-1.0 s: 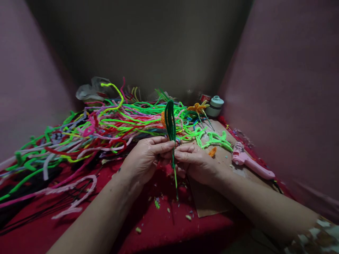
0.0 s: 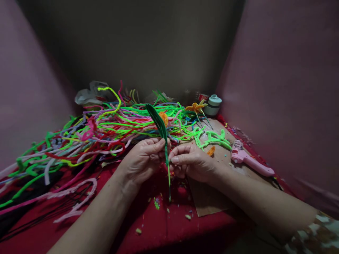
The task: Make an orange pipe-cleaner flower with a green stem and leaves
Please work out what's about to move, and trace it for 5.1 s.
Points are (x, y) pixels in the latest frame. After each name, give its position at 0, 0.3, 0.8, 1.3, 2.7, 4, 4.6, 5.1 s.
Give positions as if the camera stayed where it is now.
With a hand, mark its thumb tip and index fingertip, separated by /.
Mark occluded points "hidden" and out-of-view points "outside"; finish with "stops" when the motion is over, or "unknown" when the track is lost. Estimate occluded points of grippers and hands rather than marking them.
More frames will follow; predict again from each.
orange pipe-cleaner flower with green stem and leaf: (166, 140) (167, 139) (173, 138) (171, 140) (173, 140) (177, 140) (182, 130) (188, 123)
left hand: (170, 142)/(170, 148) (172, 143)/(171, 148) (175, 145)/(171, 133) (177, 146)/(174, 139) (166, 153)/(186, 140) (173, 147)/(176, 169) (175, 142)/(168, 159) (177, 158)/(174, 157)
right hand: (173, 162)/(171, 162) (171, 159)/(167, 161) (171, 154)/(173, 157) (170, 159)/(172, 160) (172, 154)/(177, 157) (179, 142)/(177, 141) (179, 139)/(178, 140) (184, 132)/(184, 136)

